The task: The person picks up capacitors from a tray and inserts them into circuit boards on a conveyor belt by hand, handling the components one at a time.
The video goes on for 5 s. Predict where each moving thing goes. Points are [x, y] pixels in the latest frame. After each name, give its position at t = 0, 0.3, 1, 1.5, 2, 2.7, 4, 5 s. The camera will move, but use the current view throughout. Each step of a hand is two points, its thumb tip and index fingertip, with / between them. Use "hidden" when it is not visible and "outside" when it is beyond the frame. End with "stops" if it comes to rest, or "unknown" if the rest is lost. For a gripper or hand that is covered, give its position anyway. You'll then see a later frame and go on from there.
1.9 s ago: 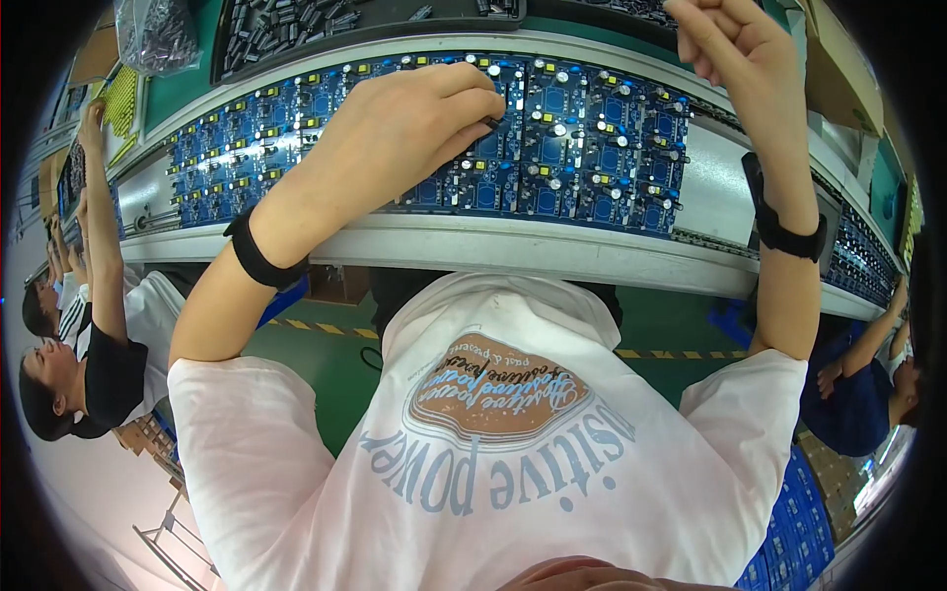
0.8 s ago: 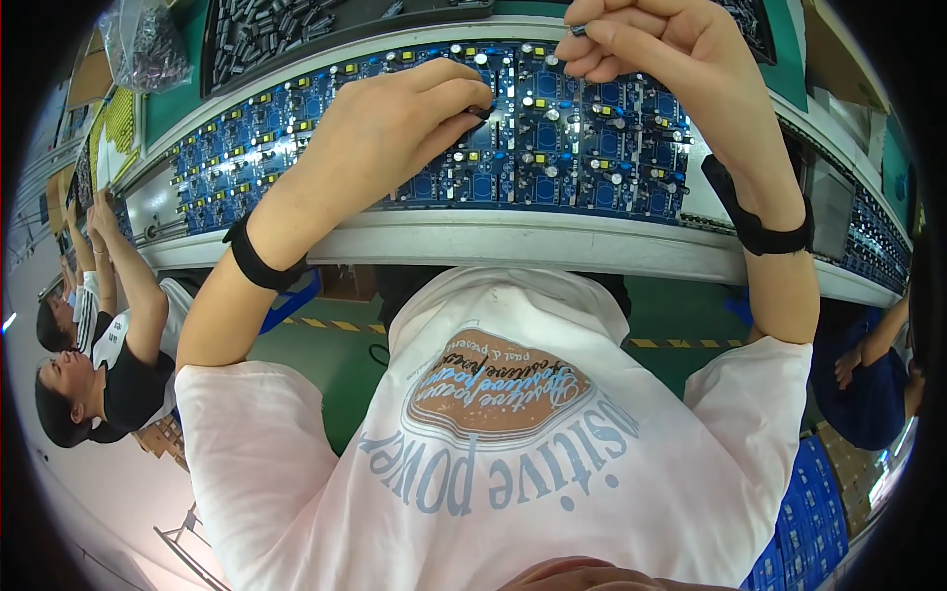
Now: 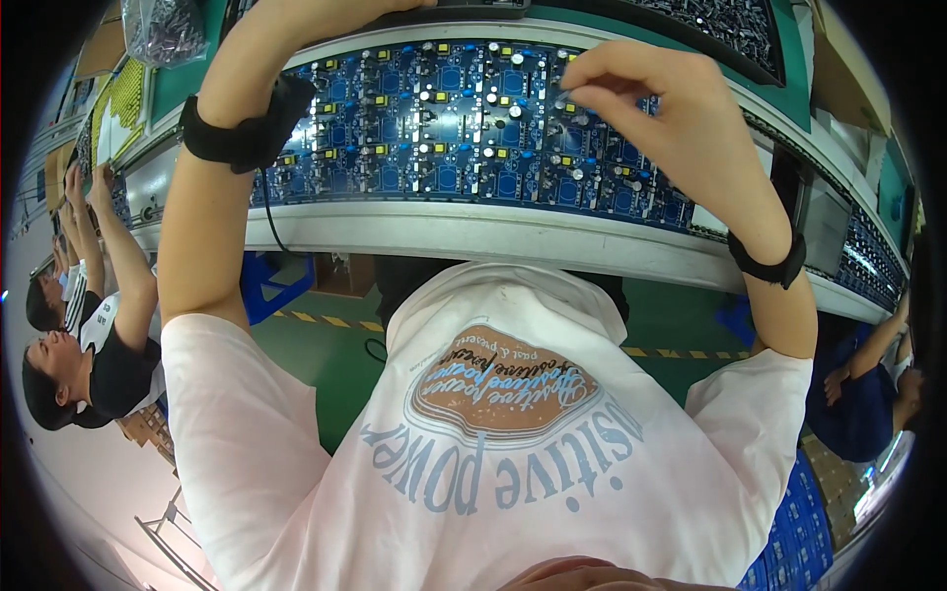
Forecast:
small black capacitor: [565, 95] [546, 112] [556, 117] hidden hidden hidden hidden hidden
large black capacitor: hidden hidden [435, 7] [480, 63] [487, 109] [541, 161] [573, 173] [573, 173]
small black capacitor: hidden hidden hidden hidden hidden [673, 64] [640, 131] [597, 171]
left hand: outside outside [436, 8]/outside [467, 81]/[490, 56] [471, 114]/[502, 99] [506, 173]/[530, 155] outside outside
right hand: [584, 91]/[577, 79] [560, 105]/[559, 94] [567, 117]/[568, 104] outside outside [685, 80]/[672, 59] [651, 140]/[639, 123] [609, 173]/[602, 163]

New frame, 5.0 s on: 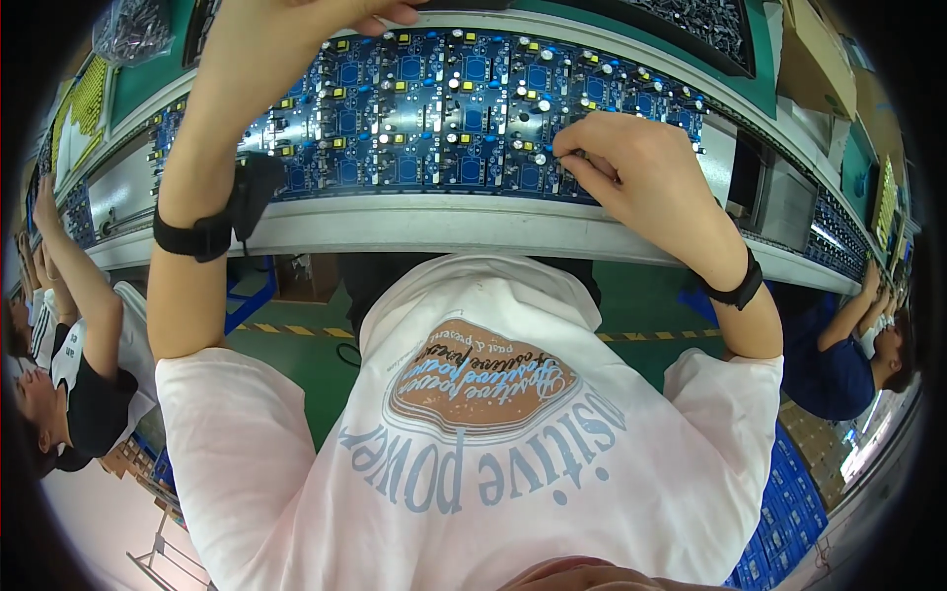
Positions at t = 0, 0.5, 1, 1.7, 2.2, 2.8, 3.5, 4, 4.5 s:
blue circuit board panel: [639, 112] [636, 121] [747, 168] [796, 198] stops
large black capacitor: hidden [431, 17] [423, 31] [425, 26] [475, 51] [488, 46] [505, 41] [519, 44] [519, 44]
small black capacitor: hidden hidden hidden hidden hidden hidden outside [548, 40] [531, 56]
left hand: outside [387, 16]/[421, 7] [401, 43]/[424, 25] [400, 39]/[427, 28] [457, 68]/[472, 42] [466, 61]/[477, 43] [471, 57]/[492, 40] outside outside
right hand: [571, 158]/[564, 148] [572, 169]/[570, 162] [722, 204]/[721, 195] [718, 9]/outside outside outside [625, 0]/outside [569, 41]/[561, 32] [541, 60]/[540, 53]

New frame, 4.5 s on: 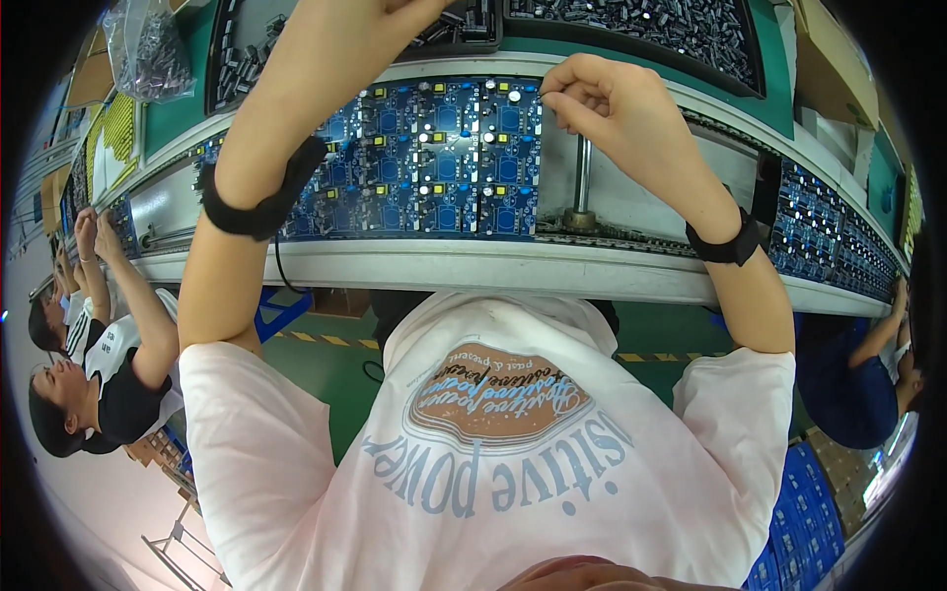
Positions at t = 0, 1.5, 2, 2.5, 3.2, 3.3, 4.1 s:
large black capacitor: hidden [499, 147] [516, 139] [527, 134] [529, 144] stops
small black capacitor: hidden hidden [620, 80] [608, 79] [553, 161] stops
left hand: outside [491, 151]/[509, 132] [484, 149]/[516, 129] [498, 158]/[525, 136] [434, 8]/outside [435, 7]/outside [464, 147]/[496, 129]
right hand: [550, 100]/[550, 92] [746, 42]/[737, 29] [625, 82]/[622, 73] [625, 82]/[598, 67] [563, 160]/[557, 152] [563, 164]/[557, 155] [556, 173]/[557, 155]

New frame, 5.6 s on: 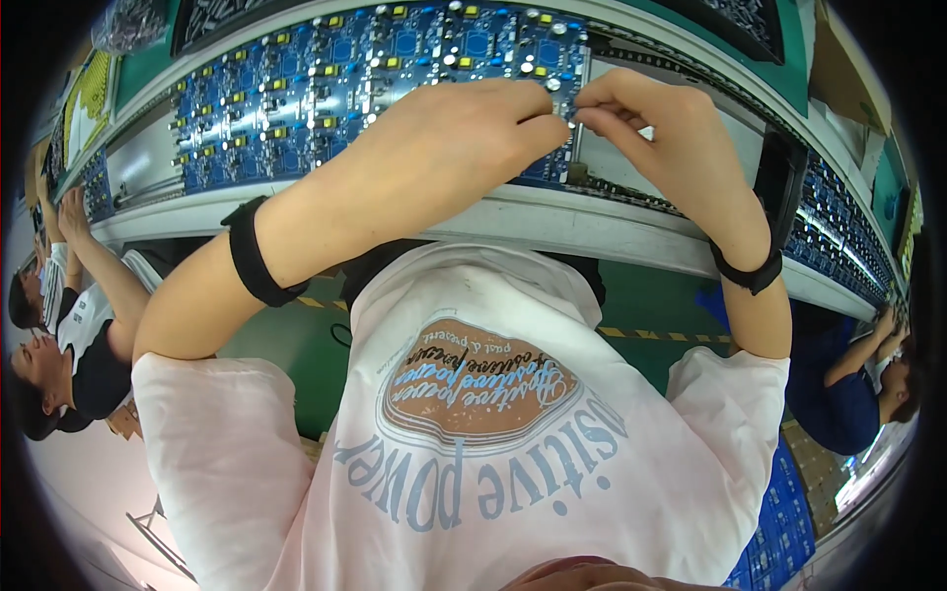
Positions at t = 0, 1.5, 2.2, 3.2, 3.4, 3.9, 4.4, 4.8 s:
large black capacitor: [550, 118] [542, 129] [544, 133] [545, 133] [543, 131] [536, 131] [499, 149] [499, 149]
left hand: [514, 154]/[544, 133] [507, 174]/[551, 145] [508, 182]/[551, 151] [504, 178]/[553, 149] [507, 176]/[553, 145] [489, 181]/[534, 150] [440, 25]/outside outside
right hand: [587, 118]/[584, 98] [596, 131]/[587, 110] [604, 143]/[595, 126] [609, 113]/[596, 89] [604, 108]/[593, 84] [657, 41]/[650, 22] outside outside

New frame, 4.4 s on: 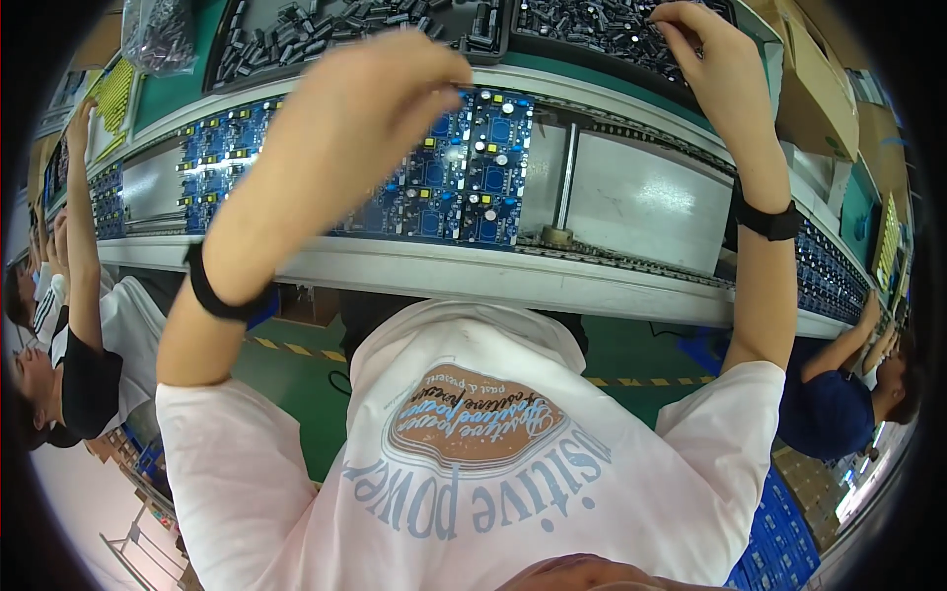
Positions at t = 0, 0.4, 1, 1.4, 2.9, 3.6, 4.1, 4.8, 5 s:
small black capacitor: hidden [638, 18] [634, 93] [555, 173] [542, 207] hidden hidden hidden hidden
large black capacitor: hidden hidden hidden [402, 64] [443, 108] [436, 113] [464, 111] [475, 110] [484, 104]
left hand: [441, 99]/[457, 76] [422, 3]/outside [403, 26]/[409, 6] [385, 78]/[400, 53] [414, 103]/[447, 97] [419, 122]/[449, 100] [456, 117]/[467, 99] [443, 120]/[473, 98] [451, 119]/[476, 100]
right hand: [664, 27]/[663, 18] [650, 21]/[651, 11] [653, 99]/[633, 81] [566, 182]/[558, 171] [550, 212]/[552, 198] [647, 46]/[638, 27] [661, 16]/[666, 13] [623, 58]/[600, 52] [619, 73]/[590, 55]

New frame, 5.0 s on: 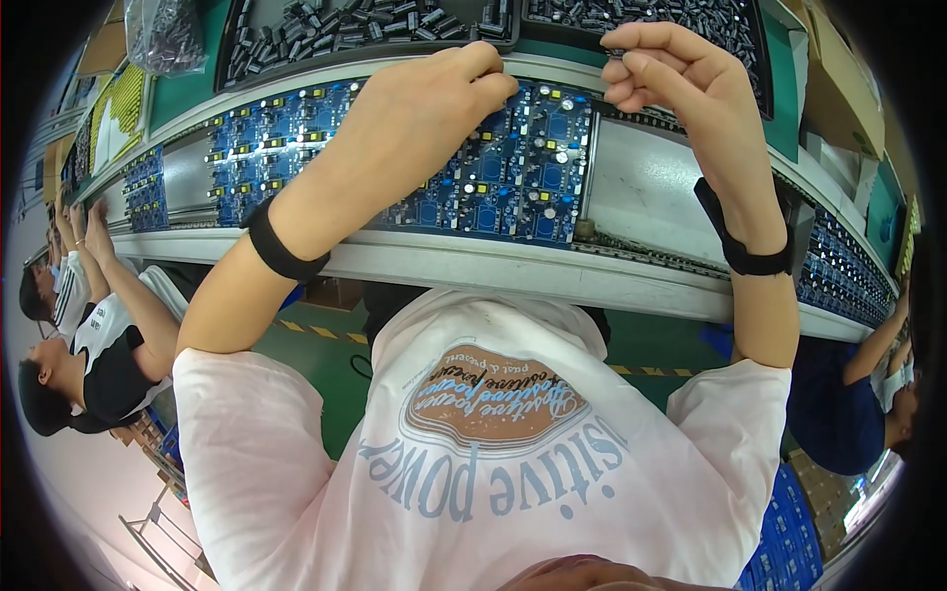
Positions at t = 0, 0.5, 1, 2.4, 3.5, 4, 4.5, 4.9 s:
small black capacitor: [616, 53] [537, 87] [542, 96] hidden hidden hidden hidden hidden
large black capacitor: hidden hidden hidden [474, 94] [514, 138] [527, 128] [524, 140] [524, 140]
small black capacitor: hidden hidden hidden hidden [613, 76] [604, 81] [570, 116] [545, 139]
left hand: [475, 106]/[499, 88] [435, 8]/[435, 2] [466, 3]/outside [458, 99]/[479, 87] [485, 147]/[512, 129] [491, 148]/[524, 129] [430, 10]/outside [437, 14]/outside
right hand: [635, 59]/[607, 42] [550, 85]/[549, 77] [551, 94]/[550, 82] [633, 10]/[629, 1] [620, 68]/[603, 68] [614, 81]/[601, 79] [585, 116]/[572, 103] [561, 137]/[556, 127]

